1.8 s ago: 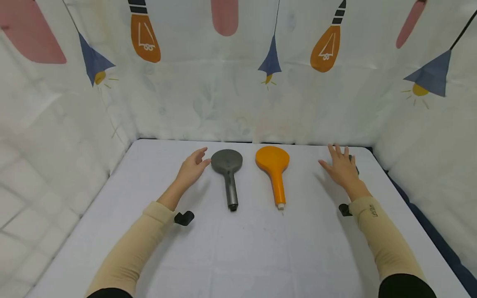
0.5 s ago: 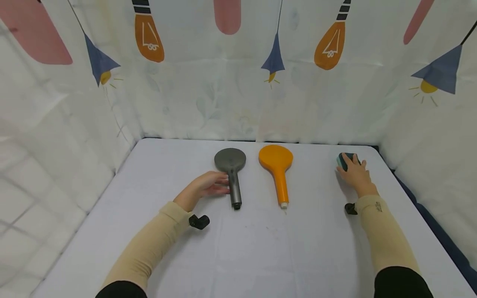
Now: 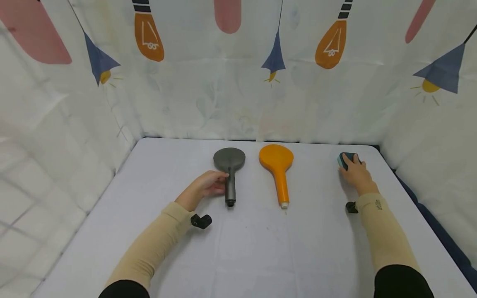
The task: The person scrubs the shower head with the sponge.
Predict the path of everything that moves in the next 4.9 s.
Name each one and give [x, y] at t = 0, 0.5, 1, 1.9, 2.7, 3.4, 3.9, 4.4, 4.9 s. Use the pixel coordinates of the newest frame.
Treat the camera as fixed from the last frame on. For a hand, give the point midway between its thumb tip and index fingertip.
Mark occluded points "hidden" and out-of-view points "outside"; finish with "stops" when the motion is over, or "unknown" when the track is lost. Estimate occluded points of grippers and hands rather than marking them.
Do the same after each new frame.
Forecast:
gray shower head: [230, 169] [225, 169] [224, 159] [230, 157] [239, 160] stops
green scrub sponge: [349, 161] [346, 159] [343, 156] [299, 143] [263, 141] [268, 140] [261, 141] [259, 143] [268, 140]
left hand: [222, 178] [220, 177] [215, 171] [219, 166] [229, 169] [233, 168] [232, 169] stops
right hand: [339, 162] [340, 161] [336, 158] [292, 148] [256, 146] [259, 143] [252, 148] [249, 150] [258, 146]

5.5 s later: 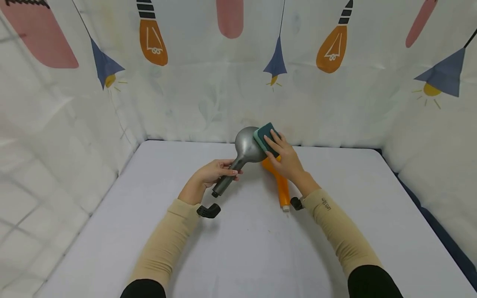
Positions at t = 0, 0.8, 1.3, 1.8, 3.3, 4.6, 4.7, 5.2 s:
green scrub sponge: [268, 139] [271, 140] [253, 146] [264, 139] [265, 146] [269, 151] [273, 147] [276, 140]
right hand: [258, 146] [261, 144] [242, 154] [255, 144] [257, 158] [260, 163] [266, 159] [268, 145]

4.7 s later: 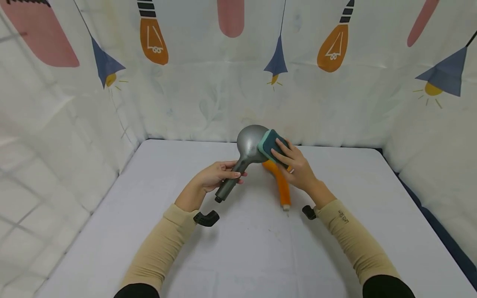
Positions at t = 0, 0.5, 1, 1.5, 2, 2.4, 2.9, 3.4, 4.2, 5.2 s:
gray shower head: [245, 158] [249, 162] [252, 165] [254, 166] [254, 165] [251, 163] [249, 160] [248, 161] [245, 160] [249, 167]
green scrub sponge: [274, 147] [277, 139] [255, 142] [259, 137] [279, 137] [265, 145] [274, 149] [267, 152] [268, 154] [265, 150]
right hand: [267, 158] [269, 144] [245, 151] [248, 146] [269, 141] [256, 156] [267, 161] [261, 165] [262, 167] [258, 161]

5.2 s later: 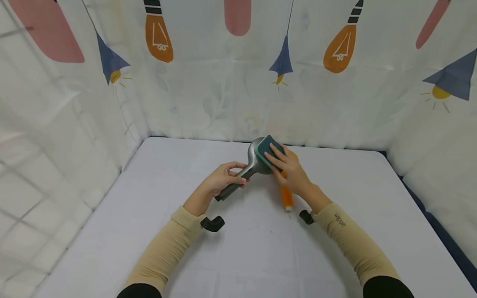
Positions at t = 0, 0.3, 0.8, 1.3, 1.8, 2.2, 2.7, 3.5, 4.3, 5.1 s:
gray shower head: [253, 167] [253, 169] [253, 170] [252, 172] [251, 166] [251, 165] [255, 165] [252, 161] [253, 160] [248, 158]
green scrub sponge: [269, 151] [271, 149] [262, 152] [255, 152] [253, 145] [254, 142] [265, 133] [276, 130] [284, 135] [277, 140]
left hand: [240, 175] [239, 178] [239, 178] [240, 179] [239, 171] [239, 172] [240, 172] [237, 171] [238, 170] [236, 165]
right hand: [262, 162] [262, 157] [252, 160] [246, 162] [243, 156] [244, 155] [252, 145] [265, 136] [279, 134] [269, 146]

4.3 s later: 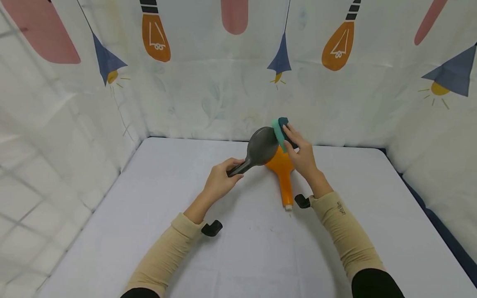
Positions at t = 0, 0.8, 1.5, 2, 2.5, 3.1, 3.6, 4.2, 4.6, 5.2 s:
gray shower head: [252, 159] [247, 157] [245, 155] [245, 155] [248, 156] [246, 168] [253, 164] [249, 169] [250, 160] [249, 160]
green scrub sponge: [283, 134] [276, 139] [270, 143] [277, 141] [284, 139] [253, 154] [276, 136] [251, 150] [271, 143] [265, 149]
left hand: [237, 169] [235, 164] [233, 161] [234, 161] [236, 162] [240, 167] [242, 170] [240, 172] [239, 168] [236, 167]
right hand: [278, 133] [268, 146] [261, 157] [269, 151] [275, 146] [245, 167] [268, 140] [243, 162] [263, 154] [258, 163]

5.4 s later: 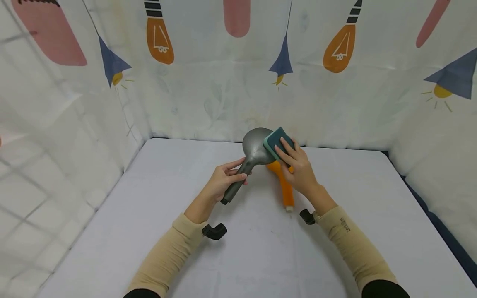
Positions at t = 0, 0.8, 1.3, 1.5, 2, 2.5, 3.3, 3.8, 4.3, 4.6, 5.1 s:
green scrub sponge: [279, 145] [286, 145] [291, 145] [290, 145] [285, 147] [280, 145] [263, 147] [275, 138] [256, 142] [276, 134] [256, 144]
right hand: [269, 157] [278, 155] [283, 152] [283, 152] [279, 153] [272, 152] [254, 158] [264, 146] [249, 152] [266, 143] [247, 155]

